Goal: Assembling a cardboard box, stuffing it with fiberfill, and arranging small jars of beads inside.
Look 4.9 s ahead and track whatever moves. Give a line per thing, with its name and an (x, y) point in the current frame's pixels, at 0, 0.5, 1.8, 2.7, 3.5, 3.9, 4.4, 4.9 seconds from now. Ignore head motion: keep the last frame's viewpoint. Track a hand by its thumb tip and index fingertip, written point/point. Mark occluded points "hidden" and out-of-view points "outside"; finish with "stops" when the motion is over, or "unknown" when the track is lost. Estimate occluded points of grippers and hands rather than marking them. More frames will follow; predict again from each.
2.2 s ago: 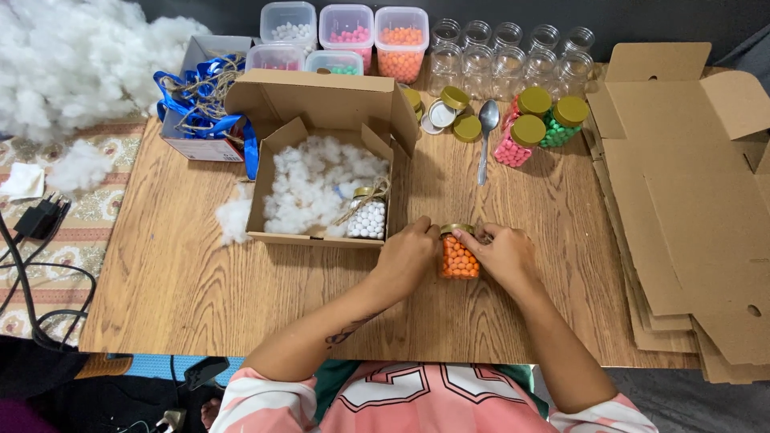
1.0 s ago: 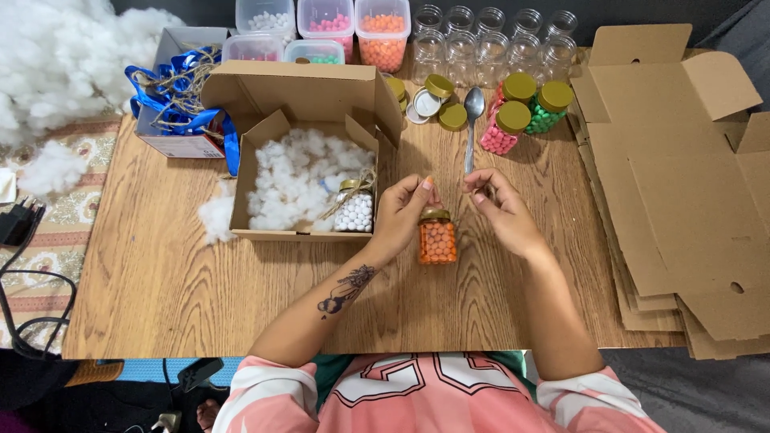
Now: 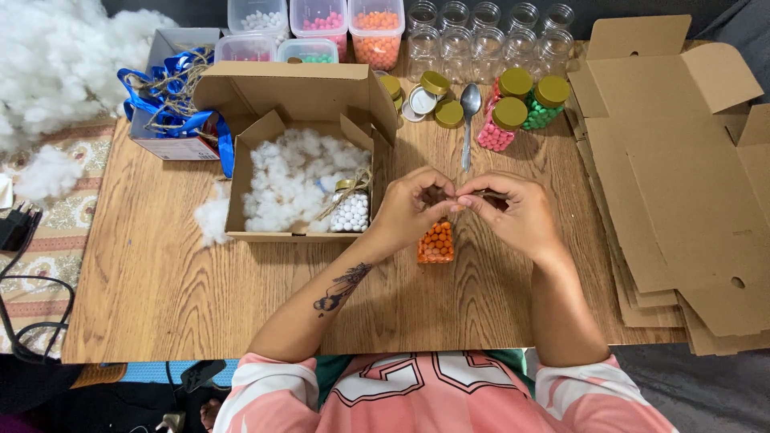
piece of jute twine: (455, 198) (456, 197) (446, 212) (431, 218) (442, 217) (440, 222) stops
left hand: (461, 208)/(453, 195) (457, 202)/(456, 184) (377, 215)/(382, 221) (420, 229)/(417, 225) (429, 212)/(436, 228) (437, 216)/(440, 223) (433, 226)/(442, 221) (440, 229)/(445, 222)
right hand: (461, 197)/(458, 194) (463, 190)/(459, 185) (493, 200)/(491, 200) (442, 219)/(440, 209) (453, 216)/(454, 216) (449, 216)/(448, 216) (440, 218)/(447, 191) (436, 220)/(438, 205)

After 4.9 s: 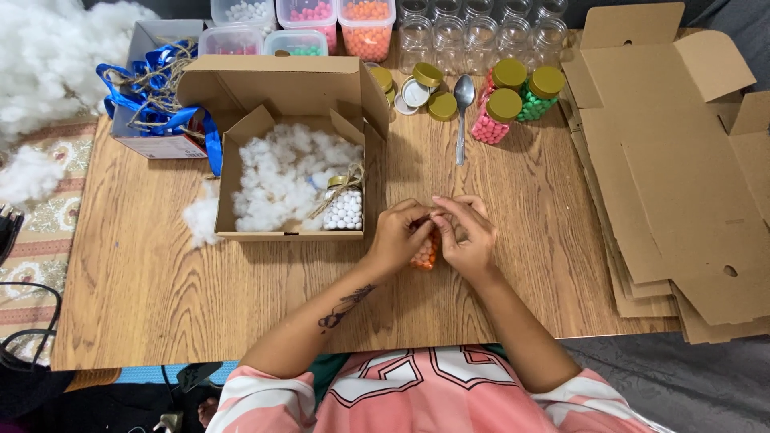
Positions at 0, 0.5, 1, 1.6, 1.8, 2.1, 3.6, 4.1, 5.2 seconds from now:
jar of orange beads: (425, 250) (423, 249) (427, 254) (427, 247) (429, 247) (429, 251) (436, 238) (427, 226) (416, 185)
piece of jute twine: (431, 215) (433, 216) (433, 217) (438, 215) (435, 218) (434, 220) (443, 209) (430, 202) (416, 163)
left hand: (435, 225)/(440, 217) (430, 217)/(430, 223) (428, 211)/(429, 210) (432, 218)/(426, 213) (430, 221)/(428, 215) (431, 227)/(438, 221) (432, 217)/(429, 224) (410, 204)/(405, 212) (333, 204)/(350, 197)
right hand: (431, 217)/(433, 201) (444, 209)/(468, 176) (443, 214)/(463, 190) (443, 223)/(471, 203) (444, 211)/(461, 190) (442, 216)/(440, 195) (466, 198)/(491, 183) (461, 191)/(483, 173) (420, 217)/(418, 150)

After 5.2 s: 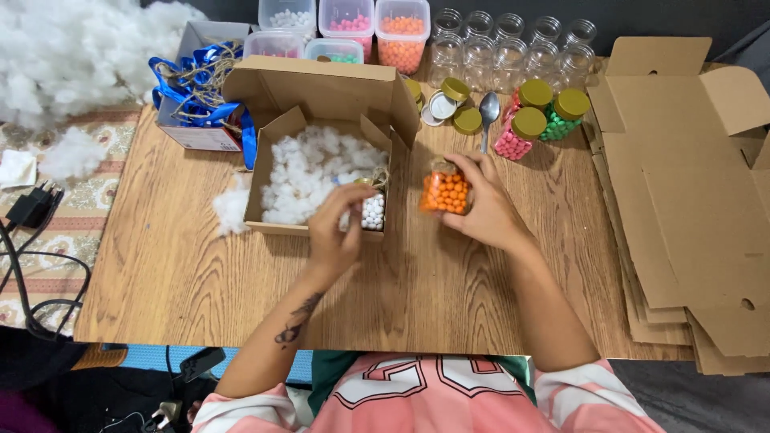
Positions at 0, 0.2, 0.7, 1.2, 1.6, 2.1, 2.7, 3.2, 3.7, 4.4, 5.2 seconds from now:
jar of orange beads: (445, 189) (356, 176) (308, 208) (308, 212) (308, 212) (308, 212) (310, 211) (317, 217) stops
piece of jute twine: (442, 171) (356, 154) (333, 176) (313, 195) stops
small clump of white fiberfill: (231, 208) (231, 208) (237, 201) (242, 176) (331, 175) (352, 152) (340, 209) (333, 184) (338, 214) (348, 215) (345, 213)
left hand: (360, 202)/(377, 197) (282, 162)/(294, 155) (243, 216)/(236, 189) (230, 186)/(229, 165) (322, 187)/(329, 163) (241, 177)/(261, 188) (317, 211)/(293, 178) (322, 194)/(316, 170) (266, 197)/(286, 207) (312, 221)/(304, 202) (303, 199)/(306, 196)
right hand: (442, 222)/(445, 158) (352, 214)/(348, 140) (307, 209)/(301, 181) (360, 219)/(335, 179) (334, 203)/(324, 152) (360, 161)/(344, 150) (356, 198)/(345, 199) (323, 185)/(326, 160) (360, 205)/(342, 212) (350, 229)/(353, 232) (510, 161)/(520, 130)

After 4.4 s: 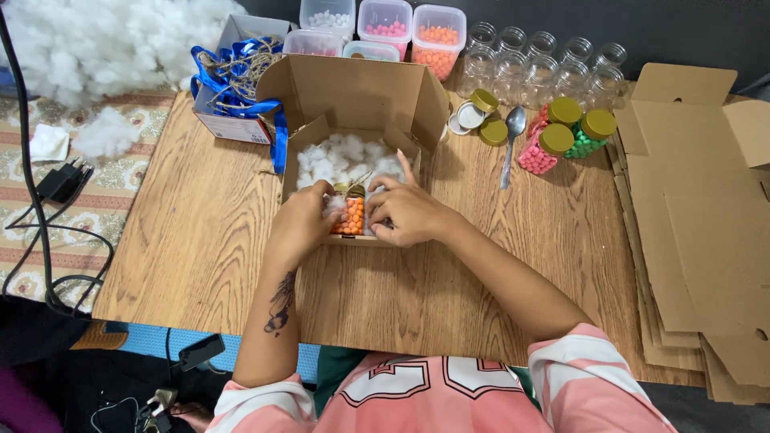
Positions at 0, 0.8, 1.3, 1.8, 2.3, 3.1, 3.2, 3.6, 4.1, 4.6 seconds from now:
jar of pink beads: (545, 149) (539, 160) (520, 222) (518, 226) (509, 226) (507, 244) (507, 244) (507, 244) (507, 235) (500, 244)
piece of jute twine: hidden hidden hidden (225, 76) (180, 23) (420, 158) (428, 149) (493, 204) (474, 224) (486, 232)
left hand: (337, 217)/(330, 198) (329, 195)/(332, 192) (198, 99)/(202, 100) (223, 90)/(220, 82) outside (417, 151)/(425, 157) (401, 141)/(411, 149) (461, 226)/(469, 226) (451, 245)/(464, 225) (464, 257)/(466, 246)
right hand: (374, 228)/(375, 231) (533, 173)/(545, 144) (511, 233)/(524, 210) (510, 236)/(524, 213) (503, 238)/(514, 211) (408, 192)/(403, 187) (452, 165)/(439, 181) (524, 184)/(522, 176) (518, 242)/(511, 220) (492, 239)/(499, 227)

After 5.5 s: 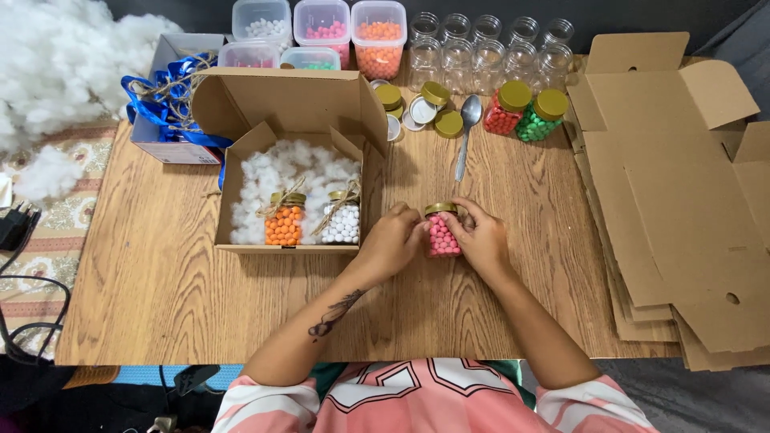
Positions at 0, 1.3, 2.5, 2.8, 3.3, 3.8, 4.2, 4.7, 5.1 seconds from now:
piece of jute twine: (438, 216) (430, 204) (444, 199) (441, 200) (441, 184) (439, 196) (428, 204) (434, 216) (439, 222)
left hand: (423, 231)/(421, 232) (416, 198)/(416, 195) (454, 203)/(452, 205) (442, 198)/(450, 192) (432, 198)/(442, 193) (423, 214)/(427, 212) (401, 214)/(403, 211) (404, 242)/(414, 224) (430, 239)/(427, 238)
right hand: (443, 218)/(451, 204) (436, 207)/(432, 200) (453, 191)/(440, 182) (451, 209)/(449, 171) (459, 179)/(442, 165) (460, 191)/(451, 189) (476, 198)/(458, 189) (447, 216)/(442, 208) (450, 224)/(448, 214)

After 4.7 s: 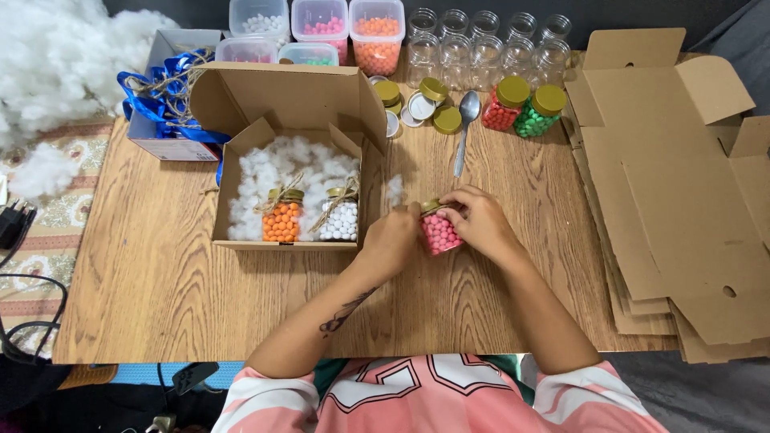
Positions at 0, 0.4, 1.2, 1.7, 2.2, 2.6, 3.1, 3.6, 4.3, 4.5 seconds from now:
jar of pink beads: (440, 229) (444, 238) (430, 235) (433, 242) (429, 243) (429, 248) (430, 239) (436, 231) (433, 235) (430, 232)
left hand: (402, 239)/(413, 221) (429, 236)/(426, 234) (427, 212)/(430, 210) (431, 231)/(440, 215) (430, 223)/(439, 217) (431, 218)/(435, 224) (431, 212)/(427, 211) (431, 215)/(429, 208) (428, 216)/(430, 218) (425, 216)/(426, 219)
right hand: (445, 213)/(441, 205) (448, 221)/(447, 210) (450, 214)/(448, 212) (435, 219)/(436, 212) (447, 210)/(450, 189) (444, 207)/(460, 184) (443, 211)/(466, 192) (438, 201)/(448, 181) (439, 202)/(430, 193) (439, 209)/(431, 184)

